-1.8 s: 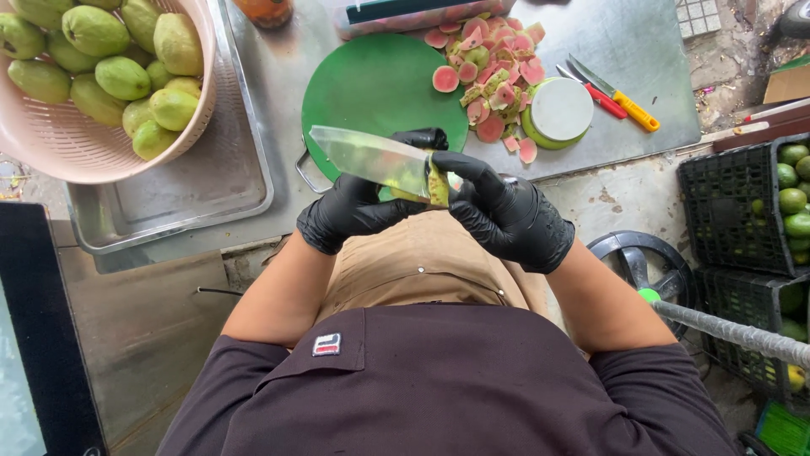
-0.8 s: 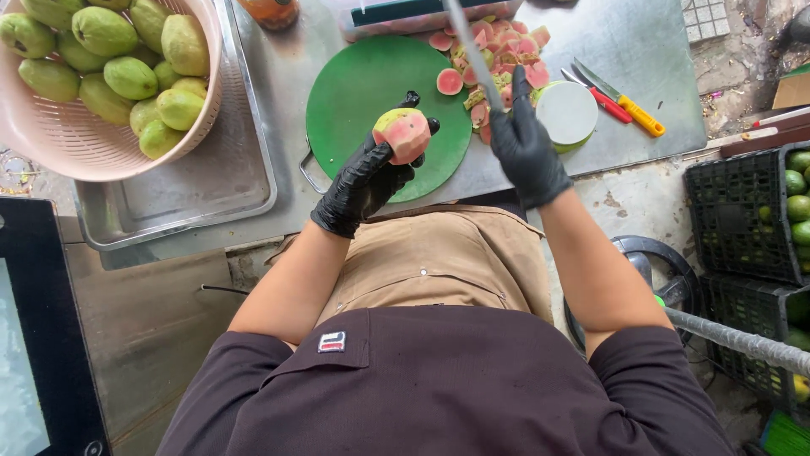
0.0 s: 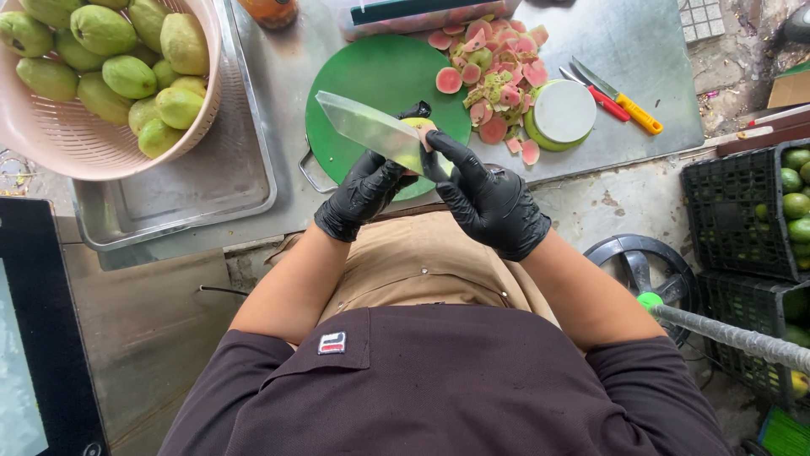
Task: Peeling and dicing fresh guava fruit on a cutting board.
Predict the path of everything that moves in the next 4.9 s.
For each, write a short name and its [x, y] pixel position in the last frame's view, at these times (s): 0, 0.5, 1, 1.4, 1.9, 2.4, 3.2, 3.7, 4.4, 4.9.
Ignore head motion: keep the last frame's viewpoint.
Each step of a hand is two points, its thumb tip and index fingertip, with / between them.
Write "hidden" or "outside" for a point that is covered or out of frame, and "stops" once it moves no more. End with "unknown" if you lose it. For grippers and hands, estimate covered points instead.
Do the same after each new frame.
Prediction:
large kitchen knife with black handle: [382, 134] [527, 55] [514, 56] [529, 53] [396, 170] [385, 167] [368, 165] [380, 163] [498, 90] [516, 46]
partly peeled pink guava: [416, 137] [409, 139] [411, 138] [408, 139] [408, 133] [411, 133] [412, 142] [415, 166] [399, 146] [372, 124]
left hand: [403, 158]/[416, 125] [403, 154]/[416, 111] [411, 154]/[414, 108] [412, 157]/[411, 108] [420, 159]/[410, 103] [424, 155]/[410, 101] [418, 174]/[409, 111] [417, 203]/[417, 131] [382, 160]/[420, 122] [364, 121]/[376, 125]
right hand: [441, 186]/[438, 131] [539, 90]/[515, 106] [538, 84]/[523, 64] [547, 81]/[511, 86] [448, 206]/[444, 150] [438, 196]/[434, 145] [434, 194]/[427, 145] [452, 207]/[441, 149] [502, 124]/[491, 85] [518, 99]/[509, 63]

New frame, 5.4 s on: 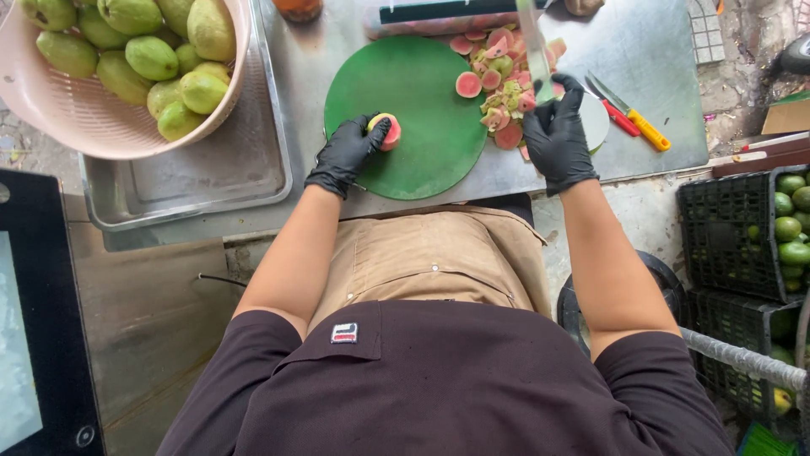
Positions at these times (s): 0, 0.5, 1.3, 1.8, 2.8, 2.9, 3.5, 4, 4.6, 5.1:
large kitchen knife with black handle: [534, 53] [422, 139] [413, 137] [405, 145] [410, 150] [407, 151] [407, 153] [428, 156] [403, 147] [447, 176]
partly peeled pink guava: [383, 132] [398, 132] [399, 131] [399, 131] [393, 147] [393, 147] [392, 146] stops
left hand: [387, 124]/[381, 117] [396, 134]/[386, 145] [393, 133]/[389, 146] [396, 133]/[386, 144] [373, 154]/[371, 109] [374, 159]/[377, 111] [381, 162]/[406, 135] [398, 157]/[382, 127] [387, 153]/[377, 141] [383, 154]/[399, 124]
right hand: [527, 115]/[552, 81] [455, 186]/[441, 141] [447, 185]/[433, 139] [438, 186]/[417, 145] [451, 193]/[428, 152] [450, 192]/[425, 152] [447, 189]/[420, 151] [460, 201]/[448, 156] [438, 189]/[419, 147] [478, 200]/[466, 170]

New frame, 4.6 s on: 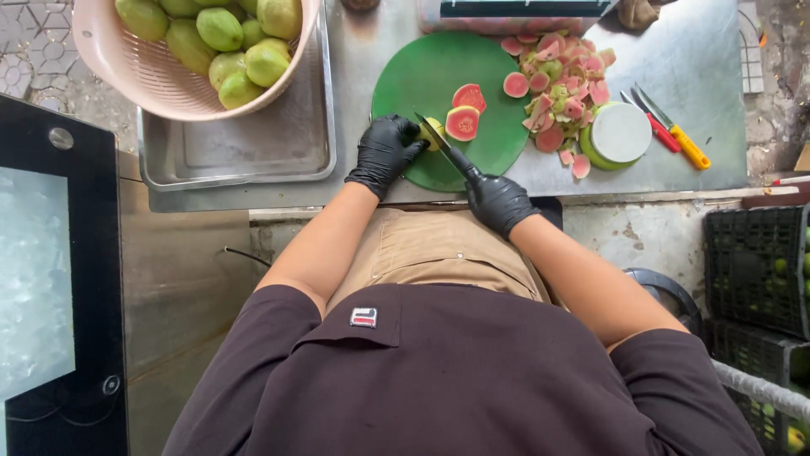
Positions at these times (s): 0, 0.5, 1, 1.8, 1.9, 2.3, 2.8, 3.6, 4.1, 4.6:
large kitchen knife with black handle: [440, 141] [480, 174] [454, 162] outside outside [452, 126] [444, 131] [438, 133] [449, 119] [464, 133]
thick round guava slice with green rim: [462, 123] [462, 123] [462, 123] [462, 123] [462, 123] [429, 125] [429, 129] [426, 127] [433, 128] [448, 117]
left hand: [423, 146]/[414, 132] [418, 147]/[438, 118] [412, 160]/[433, 129] [467, 80]/[450, 13] [452, 143]/[443, 79] [434, 161]/[404, 121] [430, 154]/[410, 133] [431, 152]/[408, 135] [428, 154]/[407, 120] [450, 147]/[427, 90]
right hand: [470, 187]/[456, 143] [509, 201]/[500, 171] [477, 181]/[466, 150] [545, 26]/outside [550, 50]/[549, 4] [475, 171]/[472, 130] [478, 181]/[466, 138] [475, 185]/[457, 143] [481, 179]/[474, 139] [487, 181]/[481, 137]

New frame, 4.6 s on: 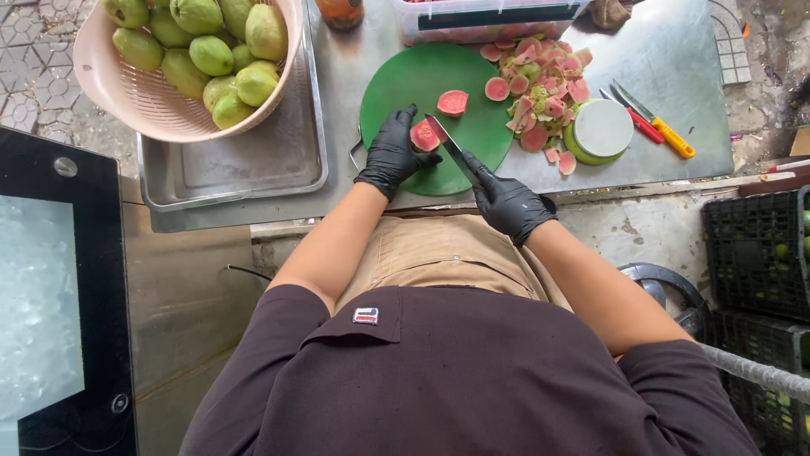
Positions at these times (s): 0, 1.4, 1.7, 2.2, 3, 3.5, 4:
large kitchen knife with black handle: [451, 146] [415, 130] [437, 131] [449, 170] [565, 90] [478, 140] [457, 147]
peeled pink guava end piece: [452, 103] [452, 103] [452, 103] [452, 103] [466, 108] [440, 148] [447, 143]
left hand: [439, 160]/[412, 107] [421, 156]/[395, 129] [440, 170]/[429, 146] [446, 135]/[441, 109] [474, 120]/[472, 76] [425, 143]/[438, 118] [447, 160]/[432, 140]
right hand: [477, 190]/[467, 149] [458, 170]/[430, 145] [484, 173]/[453, 145] [466, 180]/[457, 163] [568, 140]/[575, 110] [497, 185]/[498, 150] [490, 197]/[473, 155]

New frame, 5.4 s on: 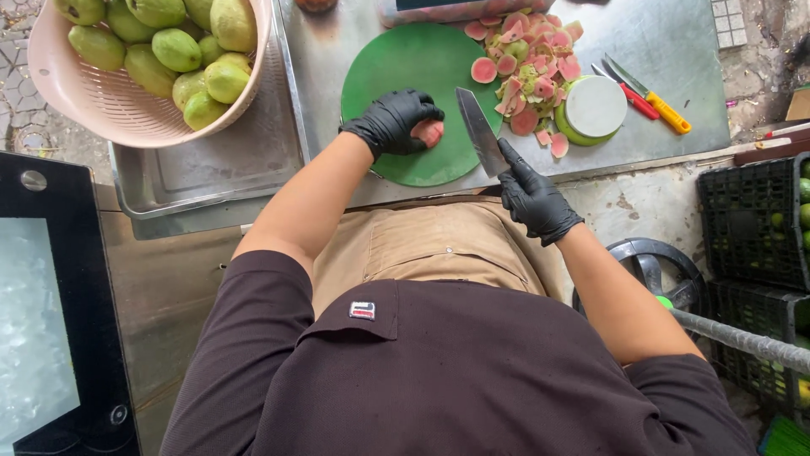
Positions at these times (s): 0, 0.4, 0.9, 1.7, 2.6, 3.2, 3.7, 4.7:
large kitchen knife with black handle: [481, 133] [464, 132] [462, 130] [449, 134] [470, 139] [453, 138] [567, 11] [542, 61]
peeled pink guava end piece: [428, 132] [442, 124] [445, 125] [440, 124] [436, 130] [445, 107] hidden hidden
left hand: [423, 145]/[439, 118] [440, 150]/[430, 110] [432, 143]/[429, 121] [435, 138]/[419, 130] [448, 158]/[443, 108] [449, 98]/[450, 74] outside outside
right hand: [503, 182]/[501, 144] [490, 184]/[483, 138] [492, 178]/[482, 135] [485, 183]/[466, 138] [514, 192]/[498, 161] [465, 151]/[459, 125] [577, 89]/[585, 45] [561, 131]/[568, 88]

